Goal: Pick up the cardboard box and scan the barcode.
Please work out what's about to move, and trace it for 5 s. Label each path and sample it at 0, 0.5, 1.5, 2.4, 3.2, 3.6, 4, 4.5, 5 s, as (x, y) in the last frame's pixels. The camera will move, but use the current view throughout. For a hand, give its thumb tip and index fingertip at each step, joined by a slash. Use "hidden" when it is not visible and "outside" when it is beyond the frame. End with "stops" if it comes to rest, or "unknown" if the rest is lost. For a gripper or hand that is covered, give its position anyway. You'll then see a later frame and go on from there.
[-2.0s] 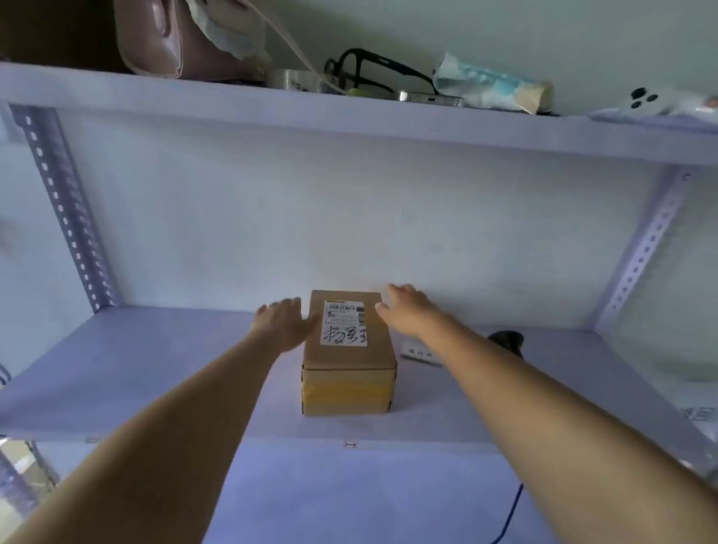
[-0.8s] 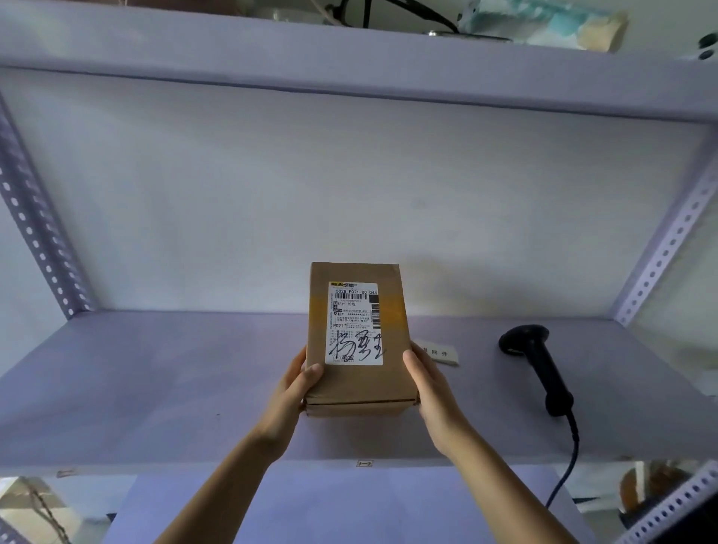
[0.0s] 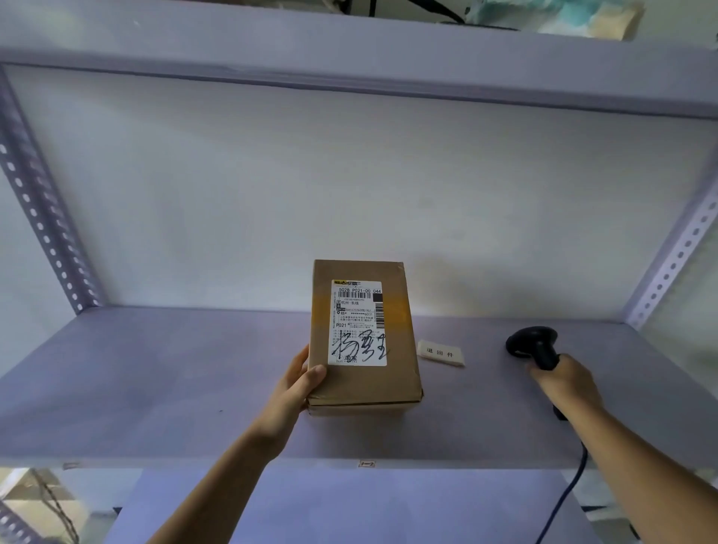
black corded barcode scanner: (544, 359) (539, 353) (470, 306) (452, 318) (495, 285) (531, 337) (539, 365) stops
right hand: (533, 366)/(547, 376) (532, 361)/(536, 372) (463, 331)/(461, 323) (466, 337)/(460, 337) (481, 306)/(485, 298) (521, 344)/(530, 354) (527, 368)/(536, 378) (525, 371)/(535, 377) (487, 342)/(515, 318)

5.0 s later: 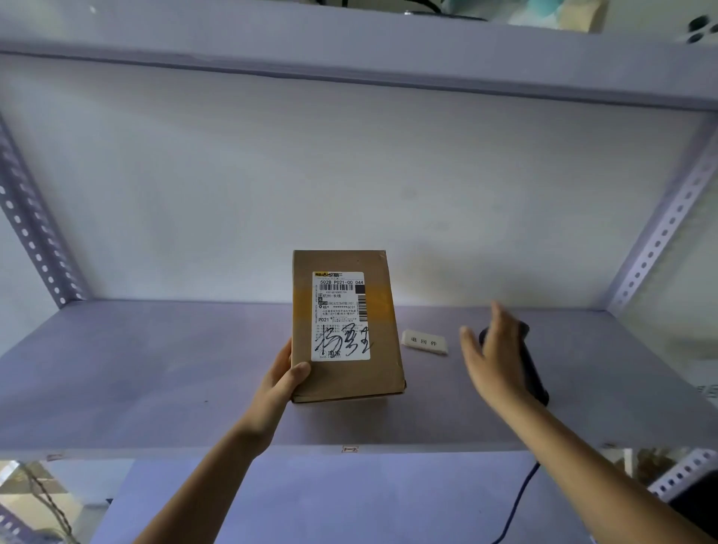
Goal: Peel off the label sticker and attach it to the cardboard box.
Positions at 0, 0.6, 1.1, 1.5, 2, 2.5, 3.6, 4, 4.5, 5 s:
brown cardboard box: (346, 325) (343, 339) stops
white label sticker with Chinese characters: (424, 341) (424, 341) (424, 341) (424, 341) (416, 339) (415, 338) (365, 327) (364, 329) (367, 332) (374, 334)
left hand: (310, 363)/(317, 333) (306, 347)/(332, 349) (306, 341)/(330, 337) (255, 338)/(275, 339) (241, 352)/(276, 350) (239, 354)/(272, 350) (367, 343)/(365, 358) (360, 347)/(365, 350) (367, 350)/(370, 357) (365, 341)/(370, 360)
right hand: (467, 331)/(494, 307) (382, 325)/(382, 325) (379, 322)/(380, 327) (419, 325)/(415, 321) (436, 350)/(426, 342) (426, 341)/(427, 341) (373, 323)/(373, 323) (375, 329)/(371, 325) (375, 332)/(374, 329) (388, 329)/(381, 330)

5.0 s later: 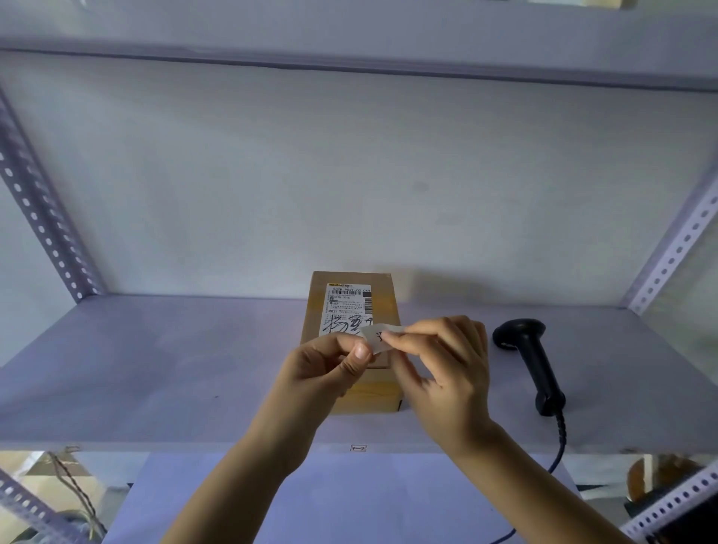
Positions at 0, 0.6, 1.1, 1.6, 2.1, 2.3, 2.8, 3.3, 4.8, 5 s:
white label sticker with Chinese characters: (381, 337) (375, 339) (377, 344) (370, 341) (359, 341) (352, 343) (349, 340) (352, 310) (358, 311) (353, 297)
white sticker backing paper: hidden hidden hidden hidden hidden hidden hidden (295, 338) (201, 393) (201, 393)
left hand: (372, 344)/(377, 364) (364, 354)/(377, 370) (362, 358)/(371, 377) (353, 352)/(372, 371) (351, 355)/(359, 369) (348, 353)/(358, 365) (346, 345)/(351, 360) (264, 357)/(275, 358) (344, 316)/(356, 338) (329, 301)/(339, 311)
right hand: (396, 330)/(390, 331) (388, 334)/(385, 334) (386, 339)/(384, 339) (378, 336)/(379, 337) (367, 339)/(367, 340) (362, 345)/(363, 344) (352, 342)/(346, 348) (385, 297)/(376, 303) (346, 332)/(349, 330) (381, 291)/(381, 287)

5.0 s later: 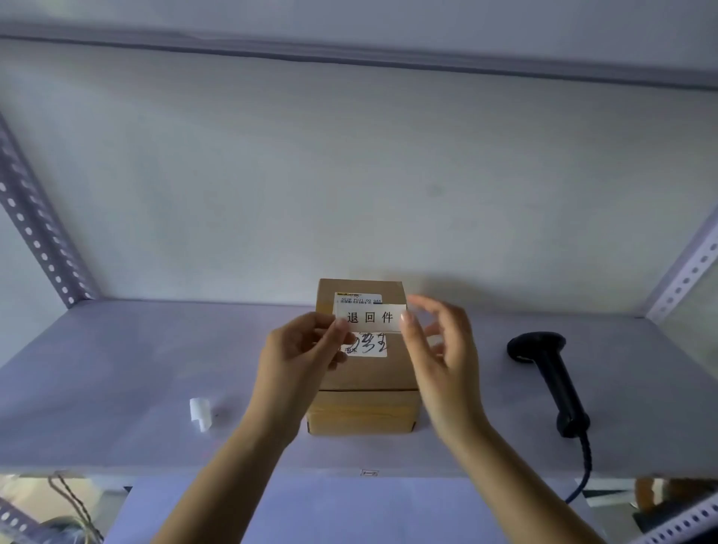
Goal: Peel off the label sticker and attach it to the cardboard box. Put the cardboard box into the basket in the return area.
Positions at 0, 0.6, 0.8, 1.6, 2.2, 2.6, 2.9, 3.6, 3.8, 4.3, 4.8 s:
brown cardboard box: (362, 356) (362, 356) (362, 356) (362, 356) (362, 356) (362, 356) (362, 356) (363, 355) (365, 353) (484, 355) outside
white label sticker with Chinese characters: (370, 317) (365, 275) (363, 278) (362, 281) (359, 285) (361, 285) (360, 284) (359, 285) (362, 281) (492, 270) outside
left hand: (342, 319)/(353, 331) (345, 267)/(338, 284) (345, 270)/(336, 287) (346, 273)/(335, 283) (337, 276)/(328, 284) (350, 298)/(353, 279) (339, 295)/(341, 286) (327, 341)/(342, 346) (328, 342)/(342, 343) (443, 352)/(453, 338) outside
right hand: (400, 311)/(399, 305) (380, 271)/(385, 273) (378, 274)/(385, 273) (379, 277)/(389, 263) (381, 277)/(393, 265) (373, 294)/(366, 283) (385, 290)/(383, 276) (398, 341)/(388, 332) (399, 342)/(389, 328) (525, 363)/(518, 335) outside

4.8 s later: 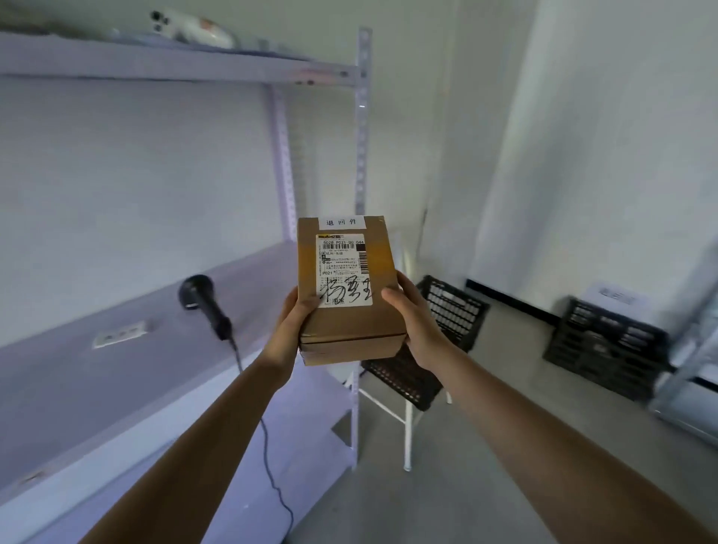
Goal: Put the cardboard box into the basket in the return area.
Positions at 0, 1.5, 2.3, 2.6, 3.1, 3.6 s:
brown cardboard box: (349, 289) (518, 228) (445, 271) (433, 319) (419, 338) (419, 336)
white label sticker with Chinese characters: (342, 223) (513, 193) (426, 248) (415, 298) (401, 319) (402, 317)
left hand: (319, 297)/(323, 285) (510, 234)/(496, 230) (450, 279)/(429, 282) (441, 324)/(421, 328) (424, 343)/(407, 350) (420, 343)/(403, 350)
right hand: (379, 292)/(374, 270) (537, 230)/(532, 219) (462, 265)/(450, 260) (450, 316)/(439, 310) (434, 334)/(424, 326) (433, 327)/(426, 321)

